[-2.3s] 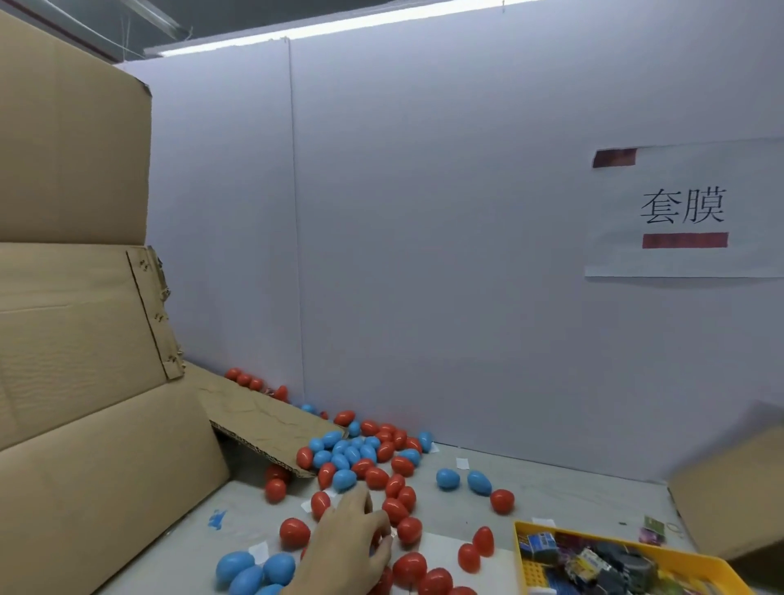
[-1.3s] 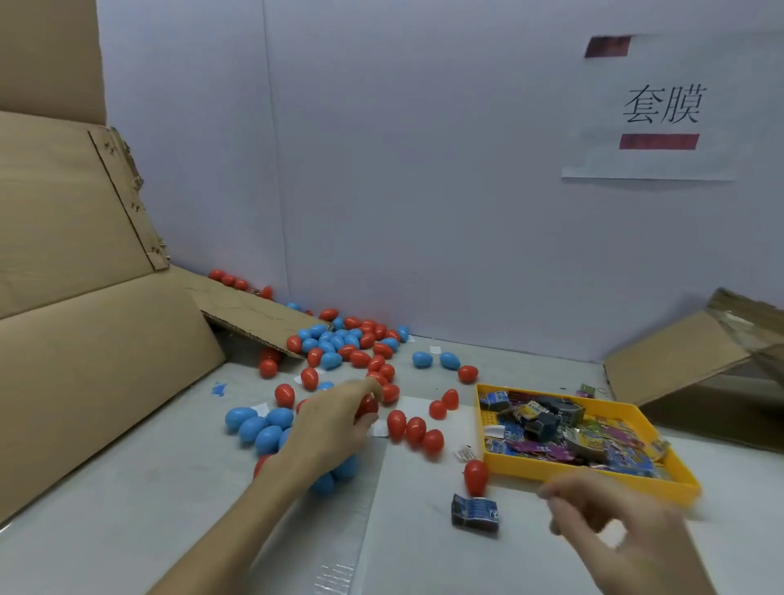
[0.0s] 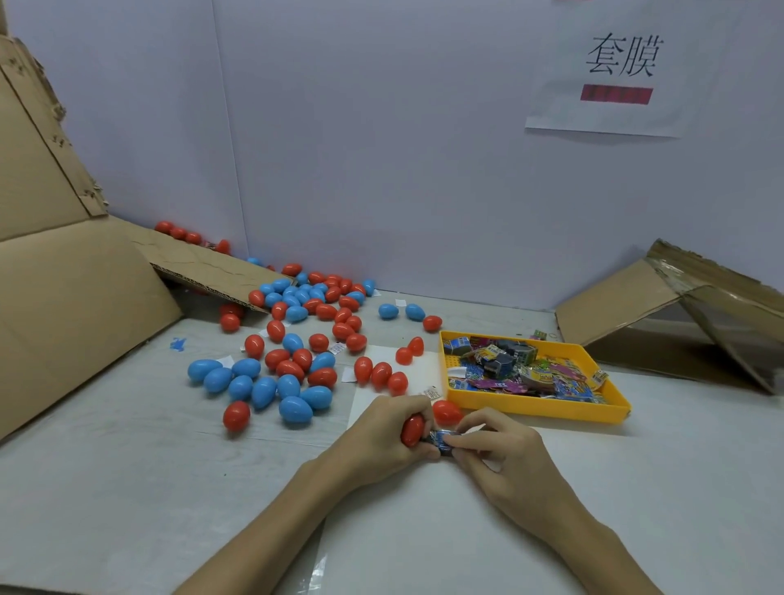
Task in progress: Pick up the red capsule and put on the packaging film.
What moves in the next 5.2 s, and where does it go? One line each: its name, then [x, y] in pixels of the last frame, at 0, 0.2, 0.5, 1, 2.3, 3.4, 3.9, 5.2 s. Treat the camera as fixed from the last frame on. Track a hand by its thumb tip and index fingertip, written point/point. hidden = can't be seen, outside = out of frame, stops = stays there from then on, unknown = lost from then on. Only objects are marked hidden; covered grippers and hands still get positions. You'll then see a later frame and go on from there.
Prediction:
red egg-shaped capsule: [413, 429] [412, 430] [419, 429] [422, 426] [397, 367] [408, 369] [404, 374] [432, 360]
blue printed film sleeve: hidden hidden hidden [450, 436] [439, 367] [450, 381] [446, 383] [457, 361]
left hand: [438, 451]/[427, 435] [438, 451]/[427, 436] [447, 453]/[435, 430] [445, 453]/[438, 423] [435, 360]/[426, 366] [441, 381]/[436, 370] [438, 373]/[430, 370] [438, 368]/[428, 347]
right hand: [453, 449]/[439, 438] [463, 421]/[468, 419] [447, 436]/[450, 425] [468, 433]/[455, 415] [457, 377]/[453, 356] [451, 381]/[449, 376] [446, 388]/[447, 385] [466, 368]/[458, 352]

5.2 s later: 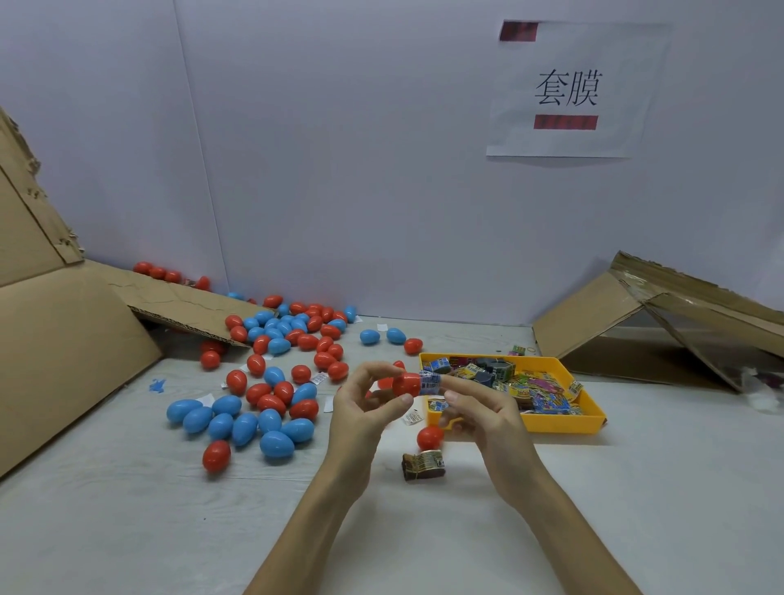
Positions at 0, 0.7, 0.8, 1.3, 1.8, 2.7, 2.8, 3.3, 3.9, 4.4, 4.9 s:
red egg-shaped capsule: [408, 384] [430, 401] [429, 401] [424, 399] [421, 399] [422, 392] [424, 395] stops
blue printed film sleeve: [430, 384] [442, 394] [441, 394] [438, 397] [437, 401] [418, 381] stops
left hand: [414, 391]/[402, 372] [440, 403]/[433, 376] [440, 404]/[431, 377] [436, 402]/[425, 373] [435, 402]/[425, 378] [421, 396]/[417, 385] [423, 395]/[421, 390] [419, 387]/[434, 385] [421, 391]/[436, 389] stops
right hand: [440, 390]/[431, 375] [446, 392]/[445, 378] [443, 393]/[444, 377] [437, 395]/[433, 382] [436, 397]/[432, 387] [419, 408]/[427, 382] [417, 413]/[427, 382] [423, 408]/[431, 376] stops

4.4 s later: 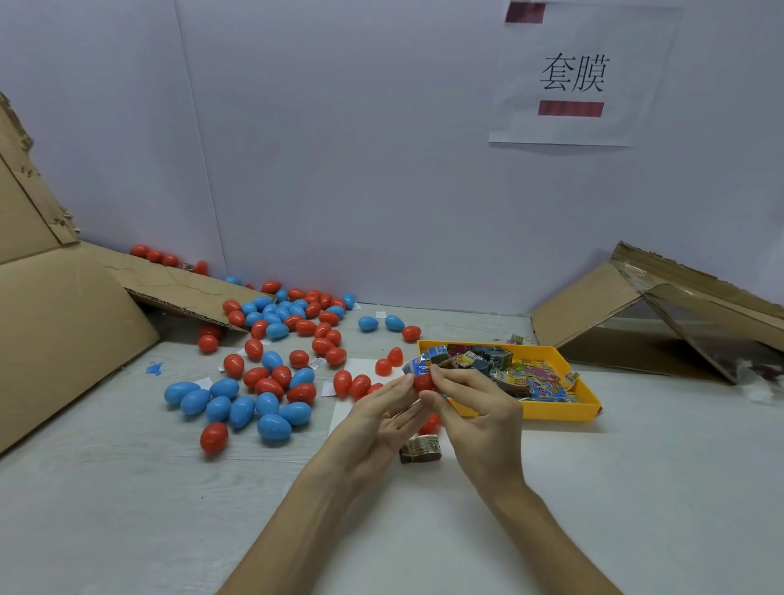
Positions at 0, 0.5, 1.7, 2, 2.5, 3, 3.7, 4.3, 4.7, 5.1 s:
left hand: [421, 378]/[433, 374] [423, 376]/[432, 373] [423, 375]/[434, 373] [421, 374]/[438, 375] [422, 368]/[443, 372] [421, 368]/[447, 369] [425, 370]/[449, 371] [420, 366]/[439, 366] [416, 363]/[437, 371] [410, 366]/[421, 356]
right hand: [425, 393]/[434, 361] [424, 393]/[429, 364] [423, 398]/[433, 366] [420, 394]/[430, 355] [421, 395]/[428, 357] [422, 393]/[433, 354] [428, 392]/[437, 353] [430, 386]/[435, 358] [423, 386]/[431, 353] [431, 374]/[433, 349]

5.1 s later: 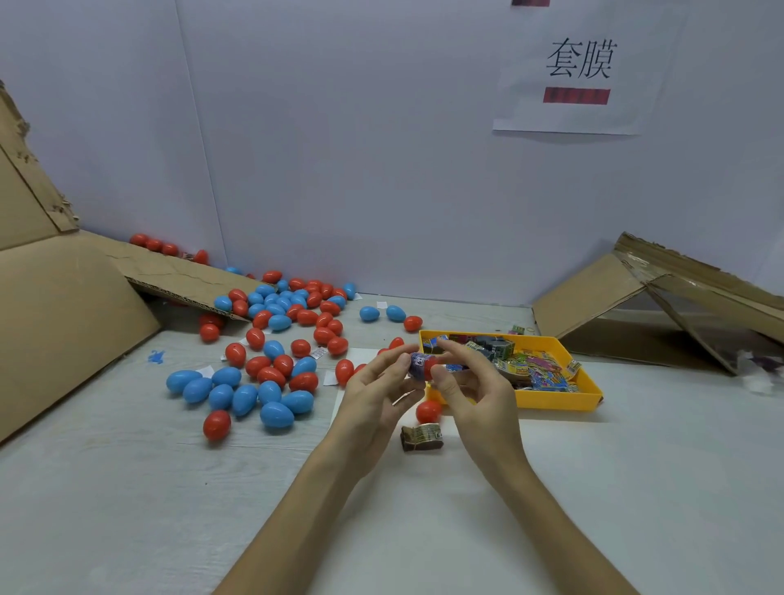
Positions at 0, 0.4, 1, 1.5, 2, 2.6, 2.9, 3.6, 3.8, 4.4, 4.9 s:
red egg-shaped capsule: [428, 366] [423, 373] [420, 368] [422, 370] [424, 368] [423, 367] [426, 369] [418, 363] [419, 368] [435, 371] [498, 343]
blue printed film sleeve: [419, 366] [416, 371] [424, 369] [424, 372] [428, 369] [429, 368] [431, 372] [410, 368] [412, 372] [432, 374] [497, 350]
left hand: [413, 354]/[424, 345] [412, 352]/[428, 353] [412, 355]/[415, 349] [411, 358]/[416, 350] [419, 359]/[417, 346] [419, 360]/[416, 353] [420, 359]/[418, 353] [400, 355]/[406, 347] [409, 362]/[423, 361] [422, 364]/[432, 368] [440, 430]/[441, 402]
right hand: [435, 362]/[436, 338] [424, 382]/[425, 350] [434, 370]/[437, 361] [434, 371]/[435, 369] [437, 368]/[431, 364] [439, 366]/[431, 363] [436, 368]/[427, 366] [440, 368]/[439, 363] [430, 373]/[431, 358] [436, 366]/[443, 354] [502, 348]/[500, 348]

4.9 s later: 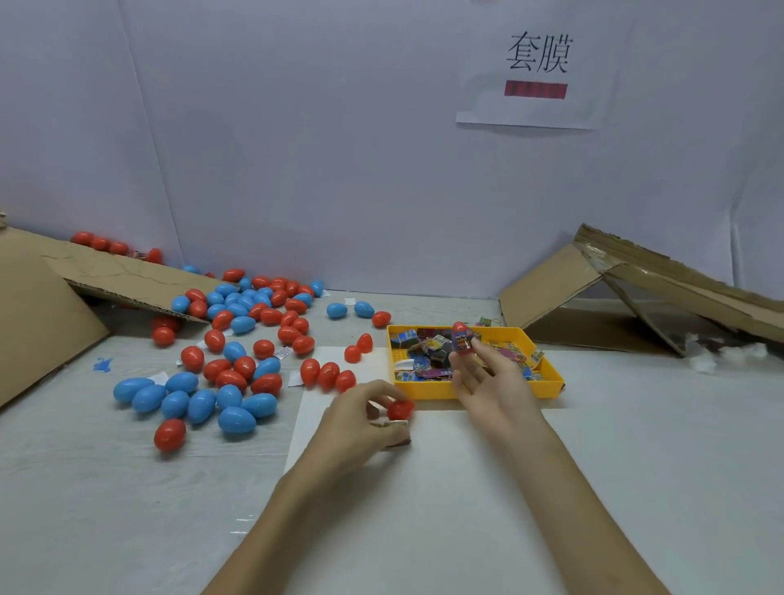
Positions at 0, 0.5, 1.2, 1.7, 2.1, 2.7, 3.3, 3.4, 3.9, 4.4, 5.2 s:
red egg-shaped capsule: [462, 336] [624, 259] hidden hidden hidden hidden hidden hidden hidden hidden hidden
red egg-shaped capsule: [401, 410] [401, 410] [417, 412] [399, 386] [365, 371] [359, 414] [363, 414] [363, 414] [358, 411] [377, 401] [369, 392]
blue printed film sleeve: [462, 342] [630, 260] hidden hidden hidden hidden hidden hidden hidden hidden hidden
yellow printed film sleeve: hidden hidden hidden hidden hidden [389, 418] [397, 419] [398, 420] [432, 424] [403, 378] [405, 383]
left hand: [407, 426]/[408, 397] [417, 422]/[411, 395] [426, 424]/[413, 392] [400, 378]/[402, 372] [356, 348]/[364, 364] [388, 420]/[394, 398] [392, 415]/[392, 398] [393, 416]/[392, 398] [386, 414]/[386, 395] [408, 378]/[416, 399] [406, 377]/[403, 387]
right hand: [467, 341]/[465, 340] [525, 266]/[514, 262] [421, 404]/[408, 393] [397, 392]/[395, 370] [412, 419]/[388, 408] [395, 433]/[390, 417] [401, 430]/[405, 424] [403, 430]/[406, 424] [432, 418]/[436, 416] [412, 382]/[412, 375] [404, 384]/[404, 387]

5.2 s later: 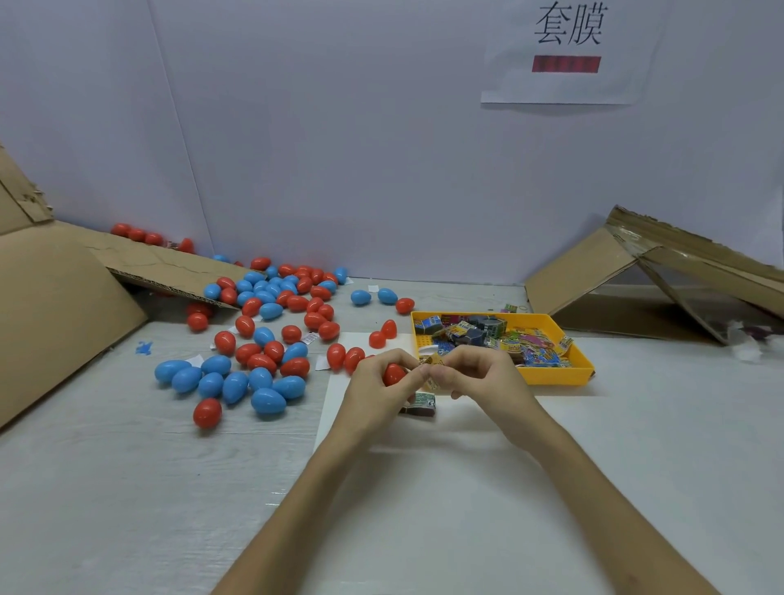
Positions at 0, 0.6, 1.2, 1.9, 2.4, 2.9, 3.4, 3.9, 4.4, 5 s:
red egg-shaped capsule: [394, 375] [395, 374] [395, 378] [392, 364] [414, 355] [415, 354] [423, 365] [420, 365] [421, 367] [428, 366]
yellow printed film sleeve: [430, 367] [432, 368] [431, 375] [433, 349] [437, 346] [437, 351] [442, 360] [440, 360] [436, 361] [433, 353]
left hand: [431, 361]/[428, 372] [430, 366]/[429, 371] [428, 371]/[422, 375] [397, 351]/[415, 339] [415, 340]/[421, 343] [419, 348]/[424, 326] [431, 356]/[432, 345] [434, 369]/[431, 349] [435, 367]/[428, 349] [420, 357]/[425, 349]
right hand: [429, 368]/[429, 372] [440, 360]/[438, 362] [436, 365]/[430, 367] [448, 356]/[435, 336] [455, 349]/[436, 333] [451, 350]/[433, 340] [448, 352]/[440, 351] [444, 358]/[432, 361] [438, 362]/[429, 365] [429, 361]/[454, 350]

